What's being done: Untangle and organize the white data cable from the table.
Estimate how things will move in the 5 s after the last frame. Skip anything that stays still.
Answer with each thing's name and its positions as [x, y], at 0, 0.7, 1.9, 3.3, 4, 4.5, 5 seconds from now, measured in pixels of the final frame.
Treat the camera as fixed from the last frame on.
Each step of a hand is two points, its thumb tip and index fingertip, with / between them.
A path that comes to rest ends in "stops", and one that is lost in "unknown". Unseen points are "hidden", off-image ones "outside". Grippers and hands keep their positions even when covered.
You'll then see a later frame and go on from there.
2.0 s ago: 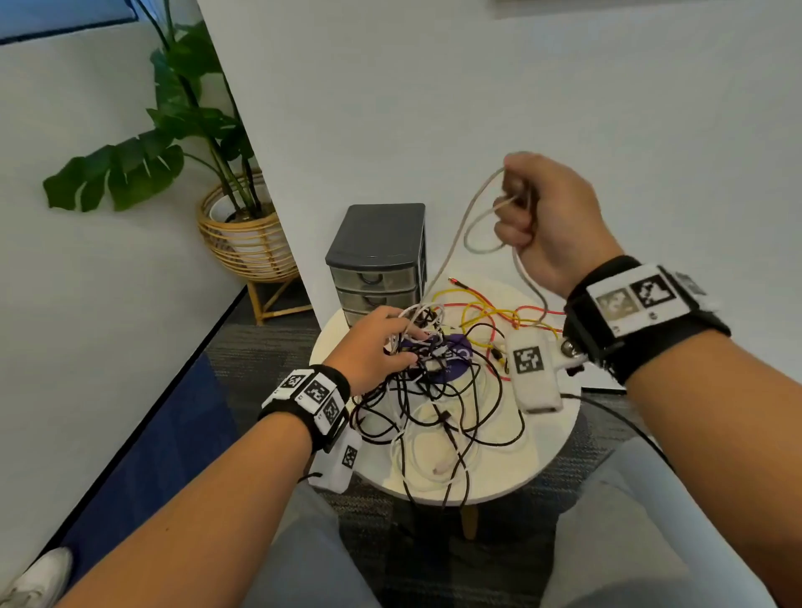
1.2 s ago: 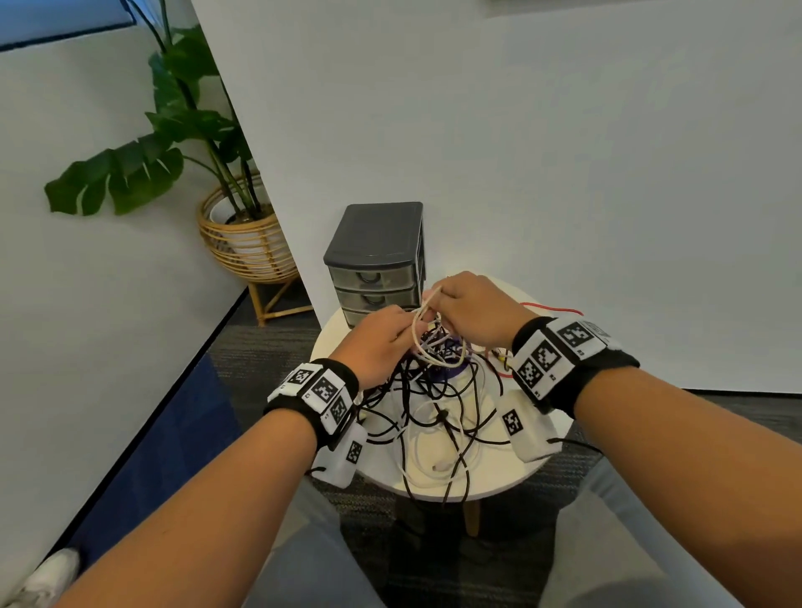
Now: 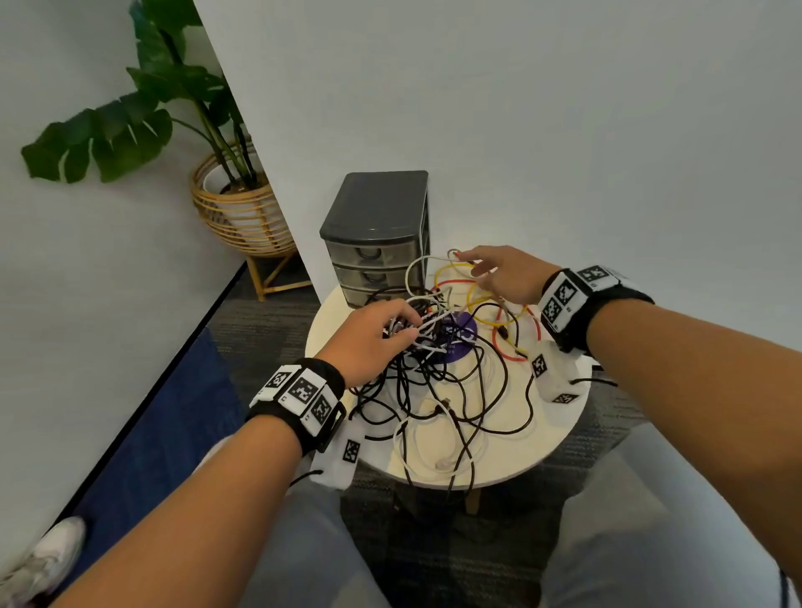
white data cable: [434, 266] [472, 244] stops
white data cable: [429, 323] [422, 339] [420, 325] [377, 304] [433, 192] [490, 161] [455, 320]
white data cable: [436, 439] [438, 436] [440, 387] [458, 418] stops
tangled black cables: [432, 376] [431, 386] [404, 362] [418, 382] [429, 381] stops
left hand: [414, 328]/[420, 324] [423, 347]/[425, 311] [382, 338]/[411, 310] [392, 329]/[394, 310] [389, 328]/[392, 313] [413, 328]/[420, 320] [414, 322]/[420, 308]
right hand: [483, 282]/[460, 258] [439, 393]/[453, 396] [451, 352]/[466, 356] [387, 308]/[386, 302] [455, 109]/[446, 121] [521, 58]/[505, 74] [480, 266]/[468, 255]

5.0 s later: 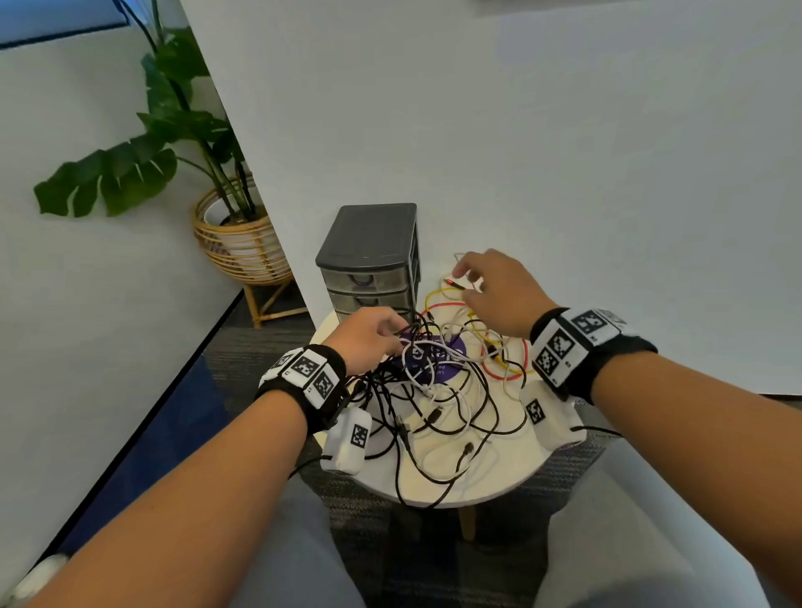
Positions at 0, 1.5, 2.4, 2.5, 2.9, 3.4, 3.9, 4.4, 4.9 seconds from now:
white data cable: [439, 338] [411, 310] [413, 306] [415, 305] [411, 287] [410, 263] [410, 363] [410, 220] [476, 142]
tangled black cables: [420, 395] [410, 403] [412, 400] [415, 399] [411, 402] [408, 395] [409, 407] [414, 399] [414, 399]
left hand: [405, 343]/[410, 331] [395, 358]/[403, 329] [390, 348]/[396, 328] [389, 346]/[395, 332] [401, 358]/[386, 363] [383, 332]/[367, 354] [401, 354]/[403, 354] [393, 325]/[434, 310] [445, 285]/[457, 308]
right hand: [465, 290]/[454, 281] [420, 295]/[420, 297] [419, 337]/[419, 280] [428, 352]/[419, 273] [418, 273]/[417, 271] [424, 216]/[429, 219] [391, 356]/[397, 369] [423, 157]/[412, 176] [552, 28]/[533, 40]

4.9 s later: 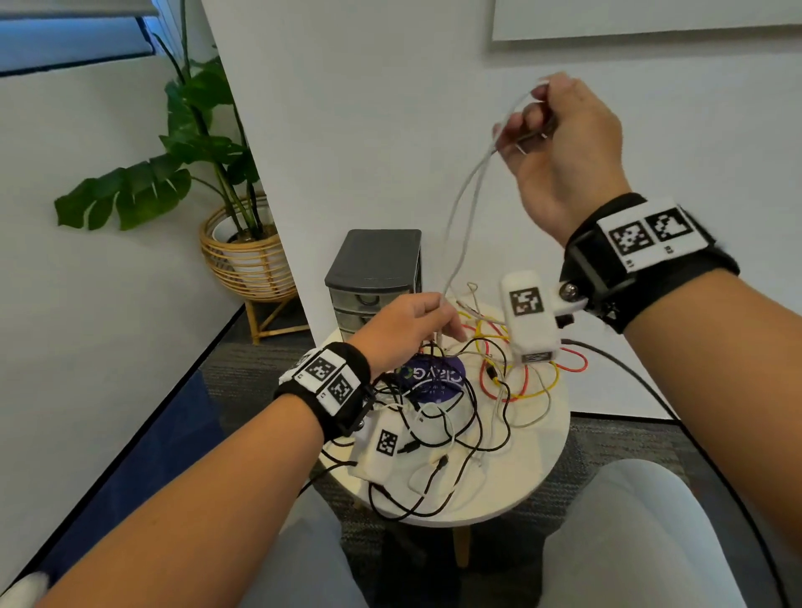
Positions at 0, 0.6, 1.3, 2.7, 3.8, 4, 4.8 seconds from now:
white data cable: [482, 182] [457, 205] [450, 236] [464, 274] [450, 307] [444, 310] [451, 304]
left hand: [450, 307]/[460, 330] [416, 262]/[434, 287] [401, 227]/[423, 248] [442, 256]/[465, 240] [392, 341]/[400, 333] [394, 348]/[401, 340] [384, 349]/[394, 341]
right hand: [550, 90]/[535, 99] [530, 162]/[510, 172] [471, 274]/[468, 306] [458, 330]/[469, 237] [468, 321]/[475, 305] [465, 320]/[466, 312] [466, 295]/[479, 282]

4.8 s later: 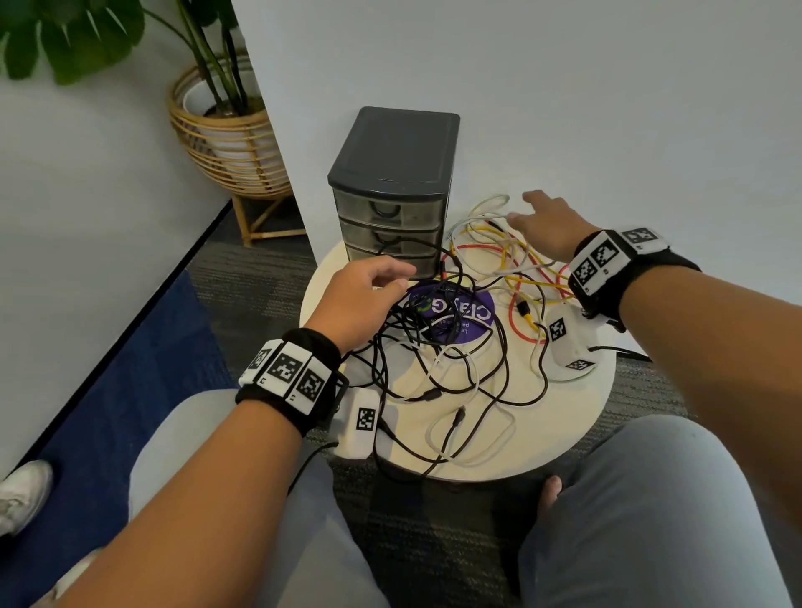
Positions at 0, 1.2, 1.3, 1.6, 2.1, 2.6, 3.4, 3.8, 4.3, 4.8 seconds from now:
white data cable: [466, 404] [471, 318] [464, 312] [502, 254] [509, 236] [525, 240] [447, 163] [428, 90] [476, 259] [476, 224]
tangled black cables: [429, 345] [440, 364] [445, 367] [453, 369] [453, 369] [453, 369] [453, 369] [453, 369] [444, 375] [448, 364]
left hand: [403, 277]/[416, 267] [415, 336]/[443, 315] [424, 336]/[452, 315] [420, 291]/[429, 319] [397, 258]/[414, 274] [497, 308]/[483, 329] [472, 134]/[482, 180] outside/[454, 41] [467, 282]/[483, 298] [477, 274]/[485, 303]
right hand: [511, 212]/[526, 196] [479, 283]/[478, 291] [472, 289]/[469, 299] [535, 223]/[536, 228] [570, 237]/[561, 243] [571, 215]/[560, 222] [538, 328]/[494, 316] [484, 339]/[480, 352] [514, 260]/[501, 289] [564, 135]/[536, 146]

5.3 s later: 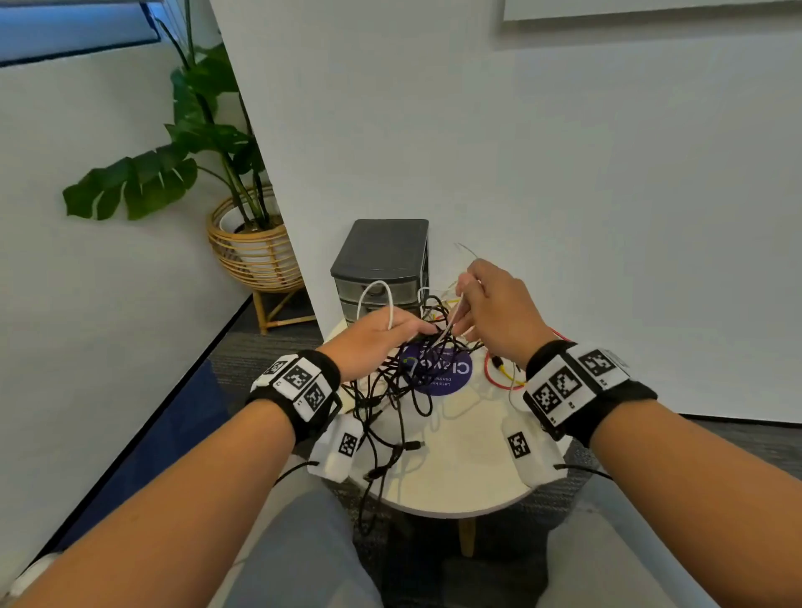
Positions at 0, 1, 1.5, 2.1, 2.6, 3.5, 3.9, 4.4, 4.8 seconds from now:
white data cable: [432, 307] [434, 305] [441, 309] [432, 322] [438, 320] [465, 267] [396, 299] [401, 194] [369, 219]
tangled black cables: [395, 382] [416, 370] [412, 372] [408, 375] [411, 377] [412, 383] [402, 399] stops
left hand: [417, 318]/[437, 329] [431, 354]/[418, 361] [424, 363]/[418, 358] [414, 327]/[417, 343] [414, 350]/[409, 352] [405, 329]/[410, 350] [347, 182]/[381, 191] [366, 40]/[411, 37] [341, 50]/[370, 69]
right hand: [466, 275]/[461, 295] [454, 267]/[448, 268] [464, 295]/[460, 310] [456, 340]/[453, 344] [456, 323]/[454, 321] [506, 248]/[503, 263] [510, 275]/[514, 292] [410, 299]/[406, 261] [406, 271]/[406, 295]

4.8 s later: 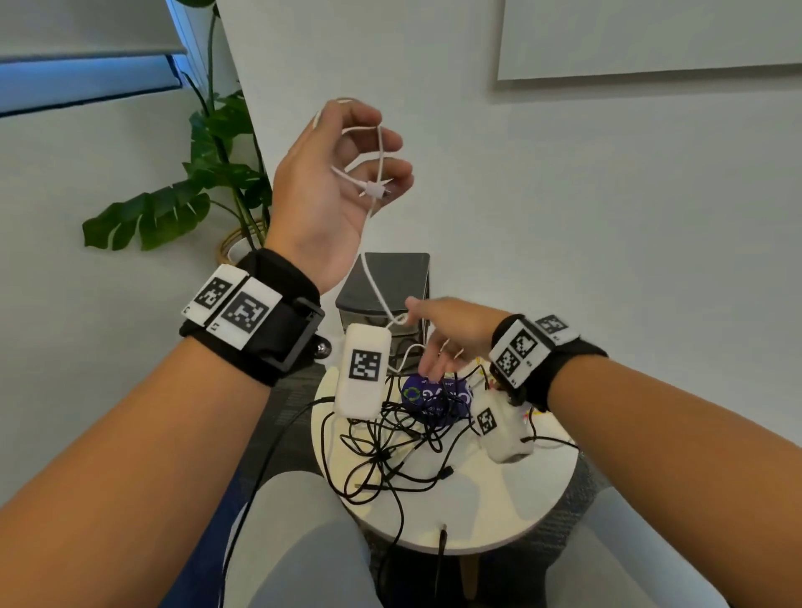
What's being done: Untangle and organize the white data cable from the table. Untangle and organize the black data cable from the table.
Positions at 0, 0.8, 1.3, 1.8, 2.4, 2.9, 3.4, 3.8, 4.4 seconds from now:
white data cable: [373, 257] [406, 294] [464, 261] [449, 224] [439, 270] [455, 256] [480, 313] [483, 320] [458, 330]
tangled black cables: [395, 439] [395, 439] [395, 439] [395, 439] [395, 439] [395, 439] [395, 439] [419, 407] [421, 401]
left hand: [353, 115]/[377, 131] [366, 250]/[378, 224] [446, 289]/[428, 239] [437, 279]/[448, 304] [419, 248]/[435, 267] [423, 274]/[438, 272] [404, 308]/[423, 298] [416, 347]/[434, 342] [416, 342]/[437, 338]
right hand: [408, 304]/[407, 326] [436, 237]/[425, 205] [453, 166]/[430, 156] [493, 108]/[464, 96] [486, 269]/[484, 206] [493, 241]/[481, 261] [507, 315]/[506, 310] [509, 334]/[525, 290] [479, 366]/[478, 352]

